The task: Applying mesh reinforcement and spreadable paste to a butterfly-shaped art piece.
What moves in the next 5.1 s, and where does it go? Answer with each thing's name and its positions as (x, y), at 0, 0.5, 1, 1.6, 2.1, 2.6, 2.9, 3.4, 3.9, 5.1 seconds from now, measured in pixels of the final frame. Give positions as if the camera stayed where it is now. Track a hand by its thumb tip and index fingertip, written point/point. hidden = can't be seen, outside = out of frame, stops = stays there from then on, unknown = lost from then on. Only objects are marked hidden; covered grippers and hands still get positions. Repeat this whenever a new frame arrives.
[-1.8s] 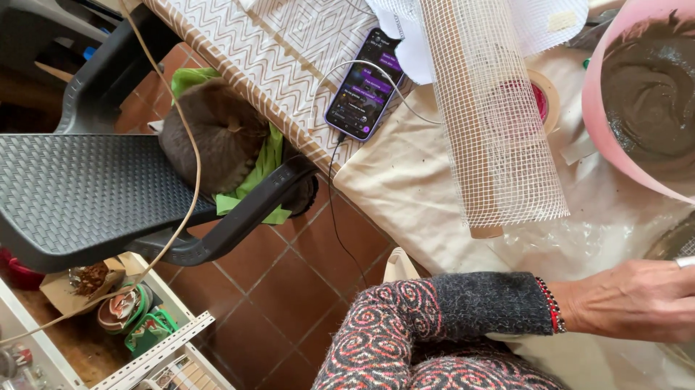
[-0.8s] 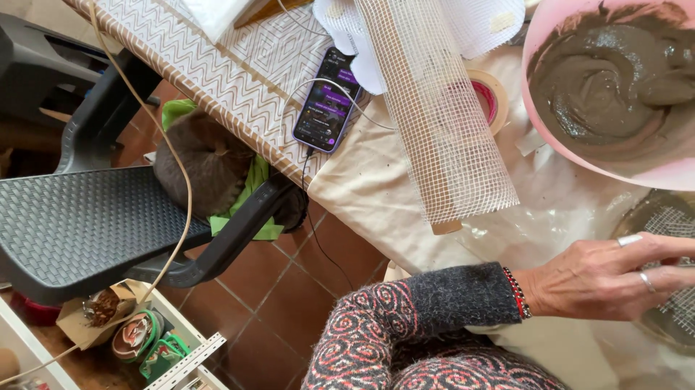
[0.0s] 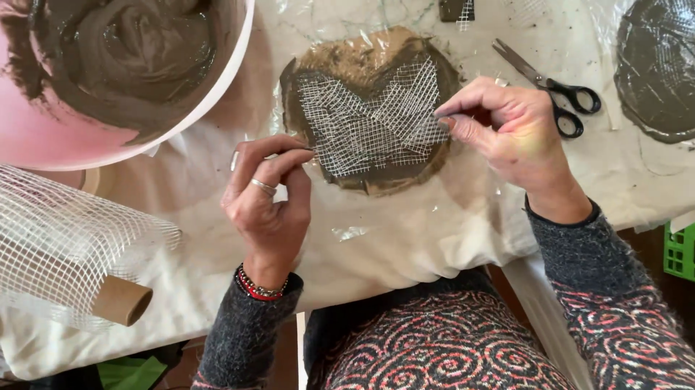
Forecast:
small white mesh scrap: (317, 155) (296, 146) (302, 145) (328, 154) (330, 150) (296, 137) (344, 160) (312, 74) (292, 79) (326, 94)
left hand: (296, 162)/(306, 153) (275, 154)/(285, 146) (291, 153)/(293, 144) (321, 162)/(323, 152) (320, 158)/(325, 147) (294, 143)/(280, 137) (334, 163)/(326, 154) (315, 154)/(308, 131) (338, 165)/(321, 133) (329, 144)/(327, 103)
right hand: (447, 116)/(446, 108) (422, 143)/(420, 133) (410, 152)/(412, 135) (405, 137)/(399, 124) (435, 144)/(409, 133) (427, 139)/(408, 127) (370, 174)/(359, 140) (331, 61)/(320, 49) (300, 74)/(294, 63) (372, 131)/(350, 118)

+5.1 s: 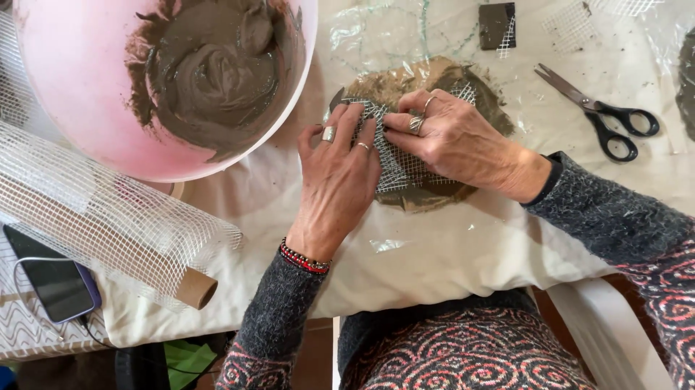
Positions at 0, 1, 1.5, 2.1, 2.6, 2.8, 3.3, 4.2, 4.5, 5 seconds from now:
small white mesh scrap: (369, 110) (392, 84) stops
left hand: (371, 154)/(371, 118) (363, 146)/(383, 117) (408, 127)/(411, 109) (395, 139)/(431, 103) outside outside outside outside outside outside
right hand: (412, 142)/(391, 131) (534, 100)/(514, 93) (618, 52)/(617, 42) (590, 50)/(603, 32) (535, 43)/(533, 24) (513, 43)/(514, 13) (496, 53)/(495, 23) (501, 60)/(503, 34) (515, 57)/(520, 31) (587, 132)/(603, 109)

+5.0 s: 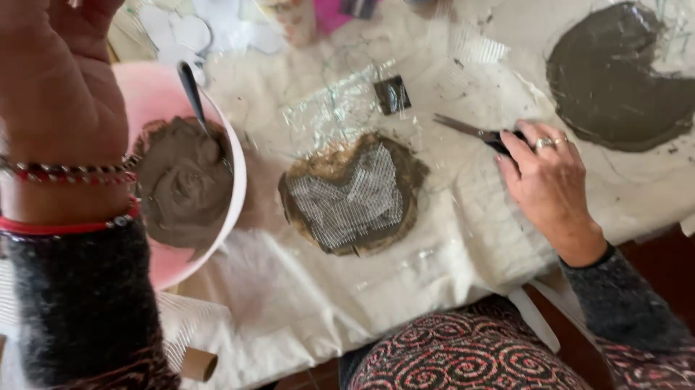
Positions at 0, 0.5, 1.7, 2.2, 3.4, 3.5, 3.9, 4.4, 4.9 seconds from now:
black-handled scissors: (486, 136) (476, 132) (446, 193) (477, 185) (483, 180) (481, 178) (485, 170) (485, 165) (479, 171)
white mesh patch: (234, 55) (329, 144) (408, 165) (436, 150) (463, 161) (462, 160) (413, 150) (348, 137) (349, 141)
left hand: (67, 2)/(92, 13) (326, 159)/(312, 163) (405, 179)/(384, 146) (426, 156)/(430, 144) (456, 160)/(463, 164) (455, 159)/(463, 164) (459, 180)/(464, 184) (337, 140)/(343, 132) (340, 152)/(322, 148)
right hand: (502, 162)/(505, 140) (515, 148)/(523, 132) (460, 236)/(483, 222) (479, 223)/(500, 225) (488, 220)/(510, 211) (491, 216)/(510, 214) (491, 205)/(506, 209) (509, 199)/(528, 178) (437, 162)/(442, 157)

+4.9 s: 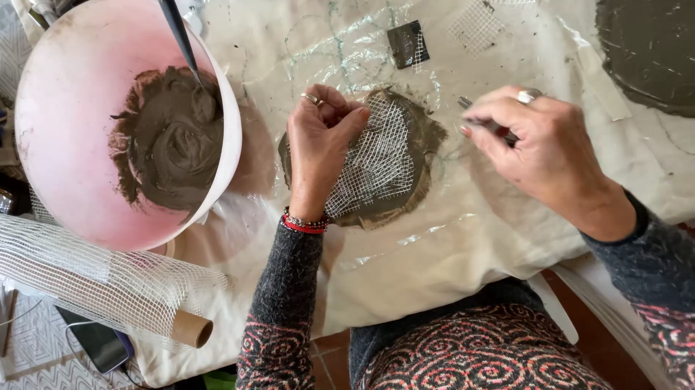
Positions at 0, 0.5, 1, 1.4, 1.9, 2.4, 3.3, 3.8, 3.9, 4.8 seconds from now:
white mesh patch: (374, 95) (377, 99) (378, 111) (373, 120) (372, 116) (380, 117) (382, 107) stops
small white mesh offcut: (503, 114) (503, 114) (503, 114) (503, 114) (503, 114) (503, 114) (503, 114) (503, 114) (503, 114) (380, 145)
left hand: (363, 110)/(343, 104) (368, 117)/(359, 114) (330, 126)/(331, 97) (331, 137)/(339, 94) (342, 146)/(352, 99) (347, 145)/(357, 104) (348, 149)/(365, 109) (356, 131)/(369, 104) (360, 123)/(368, 100) (316, 146)/(303, 116)
right hand: (468, 123)/(474, 118) (386, 106)/(376, 90) (393, 110)/(382, 98) (390, 119)/(378, 108) (392, 119)/(377, 110) (405, 110)/(385, 103) (418, 114)/(389, 109) (533, 96)/(531, 89) (508, 124)/(526, 108) (517, 75)/(525, 81)

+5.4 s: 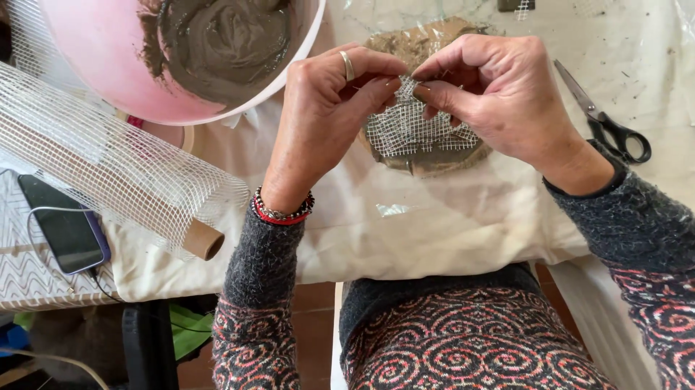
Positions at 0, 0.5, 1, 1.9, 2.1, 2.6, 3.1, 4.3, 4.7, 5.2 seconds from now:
small white mesh offcut: (407, 90) (384, 66) (408, 36) (412, 39) (397, 57) (369, 108) (367, 114) (388, 111) (392, 125) (392, 125)
left hand: (395, 81)/(402, 66) (369, 64)/(372, 42) (383, 6)/outside (421, 61)/(404, 23) (390, 79)/(381, 45) (340, 143)/(331, 116) (366, 163)/(371, 152) (367, 148)/(378, 121) (362, 144)/(367, 128) (372, 131)/(369, 110)
right hand: (420, 87)/(417, 78) (407, 124)/(396, 76) (420, 50)/(429, 41) (427, 41)/(421, 20) (418, 56)/(406, 45) (377, 105)/(372, 94) (370, 105)/(366, 95) (395, 120)/(384, 82) (517, 29)/(567, 7) (537, 7)/outside

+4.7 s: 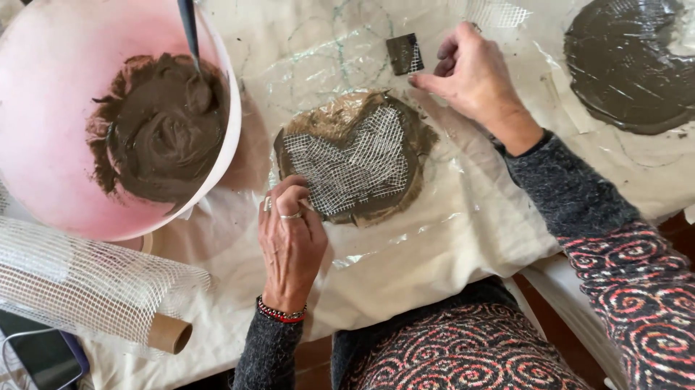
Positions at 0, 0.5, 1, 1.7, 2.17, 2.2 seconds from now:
narrow white mesh strip: (416, 57) (416, 57) (347, 160) (331, 157) stops
left hand: (303, 204)/(301, 192) (311, 191)/(300, 177) (300, 189)/(288, 172) (303, 198)/(293, 148) (305, 198)/(300, 148) (305, 196)/(300, 148)
right hand: (415, 80)/(447, 56) (425, 60)/(438, 51) (359, 164)/(350, 153) (338, 161)/(333, 146) (354, 145)/(337, 149) (354, 144)/(336, 148)

